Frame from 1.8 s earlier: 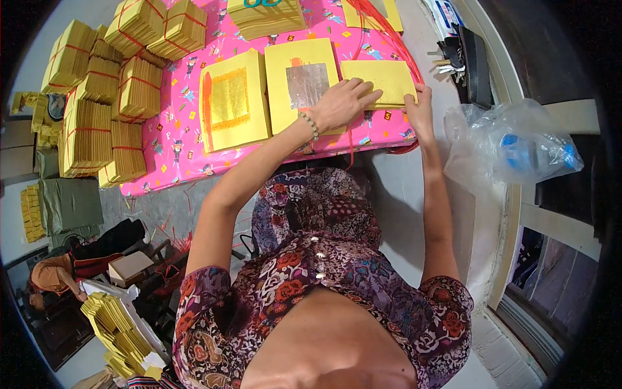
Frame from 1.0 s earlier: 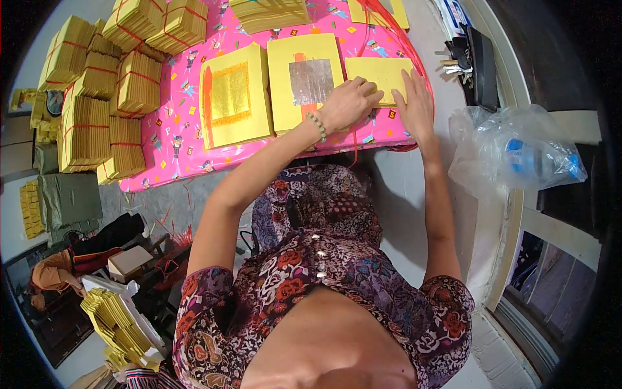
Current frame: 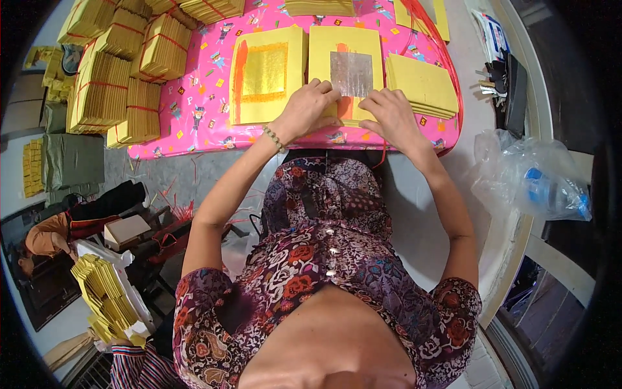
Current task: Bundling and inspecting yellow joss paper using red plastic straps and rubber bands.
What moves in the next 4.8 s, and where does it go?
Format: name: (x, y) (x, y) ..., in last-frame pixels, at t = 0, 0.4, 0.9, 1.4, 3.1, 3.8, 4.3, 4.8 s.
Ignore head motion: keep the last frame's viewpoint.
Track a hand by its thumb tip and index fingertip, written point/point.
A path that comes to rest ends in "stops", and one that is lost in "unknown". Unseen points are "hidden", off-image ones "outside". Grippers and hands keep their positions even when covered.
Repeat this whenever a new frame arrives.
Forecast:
yellow joss paper with silver foil: (346, 74) (346, 74) (346, 74) (347, 72) (347, 47) stops
left hand: (335, 120)/(337, 101) (335, 120)/(336, 108) (336, 116)/(335, 108) (335, 116)/(336, 107) (367, 92)/(365, 53) (367, 93)/(358, 57) (365, 94)/(355, 55) (362, 93)/(352, 54)
right hand: (366, 121)/(366, 106) (366, 121)/(369, 112) (366, 119)/(368, 114) (367, 119)/(366, 112) (352, 31)/(351, 29) (347, 34)/(345, 28) (374, 79)/(374, 73) (369, 84)/(363, 65)

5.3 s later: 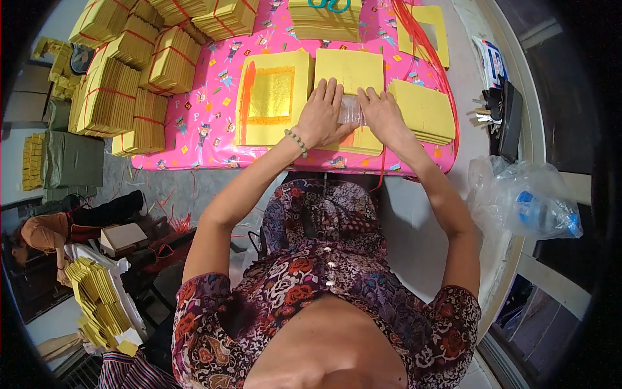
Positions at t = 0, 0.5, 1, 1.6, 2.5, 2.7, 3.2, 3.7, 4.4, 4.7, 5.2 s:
yellow joss paper with silver foil: (350, 72) (350, 71) (349, 69) (372, 46) (419, 111) (421, 112) (419, 109) (425, 109) stops
yellow joss paper with silver foil: (354, 126) (354, 126) (354, 126) (354, 126) (354, 126) (354, 126) (354, 126) (352, 109) (347, 106) (347, 104) (342, 80)
left hand: (354, 123)/(338, 85) (348, 110)/(339, 89) (324, 72)/(322, 59) (340, 50)/(330, 40) (400, 115)/(388, 113) (402, 121)/(390, 111) (399, 116)/(380, 91) (336, 147)/(336, 125) (335, 142)/(335, 131) (336, 138)/(334, 130) (347, 133)/(362, 105)
right hand: (370, 111)/(359, 90) (370, 108)/(356, 87) (367, 89)/(367, 86) (396, 70)/(402, 57) (440, 121)/(448, 107) (439, 122)/(448, 109) (447, 121)/(451, 111) (374, 144)/(374, 131) (365, 144)/(369, 140) (362, 144)/(367, 139) (371, 79)/(374, 77)

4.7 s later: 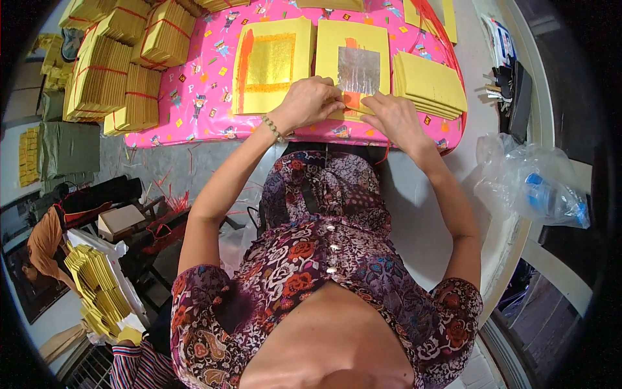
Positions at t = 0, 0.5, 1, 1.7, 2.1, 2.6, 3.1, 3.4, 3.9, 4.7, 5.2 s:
yellow joss paper with silver foil: (354, 68) (350, 44) (353, 38) (355, 39) (351, 39) (355, 39) (355, 42) (355, 42) (354, 40) (396, 26) (428, 82)
left hand: (339, 108)/(338, 100) (352, 102)/(368, 73) (369, 89)/(367, 51) (372, 89)/(368, 54) (374, 91)/(367, 55) (369, 93)/(366, 55) (358, 95)/(344, 56) (358, 95)/(344, 56) (342, 53)/(338, 38) (365, 30)/(356, 14) (413, 81)/(400, 69)
right hand: (367, 114)/(372, 109) (377, 47)/(380, 46) (361, 21)/(365, 20) (356, 28)/(353, 24) (375, 39)/(374, 31) (373, 86)/(373, 68) (373, 86)/(359, 60) (370, 83)/(360, 60) (370, 64)/(368, 56) (432, 53)/(438, 41) (453, 98)/(456, 90)

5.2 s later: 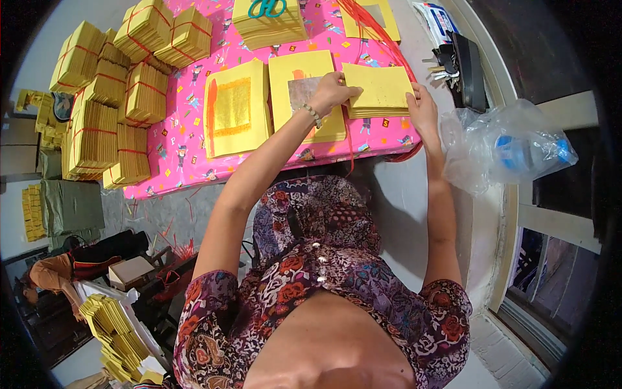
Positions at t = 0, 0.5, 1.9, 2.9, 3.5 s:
left hand: (363, 90)/(352, 83) (361, 95)/(348, 81) (301, 142)/(300, 127) stops
right hand: (409, 94)/(410, 86) (409, 95)/(415, 85) (330, 137)/(331, 129) (327, 127)/(332, 124) (326, 126)/(332, 123)

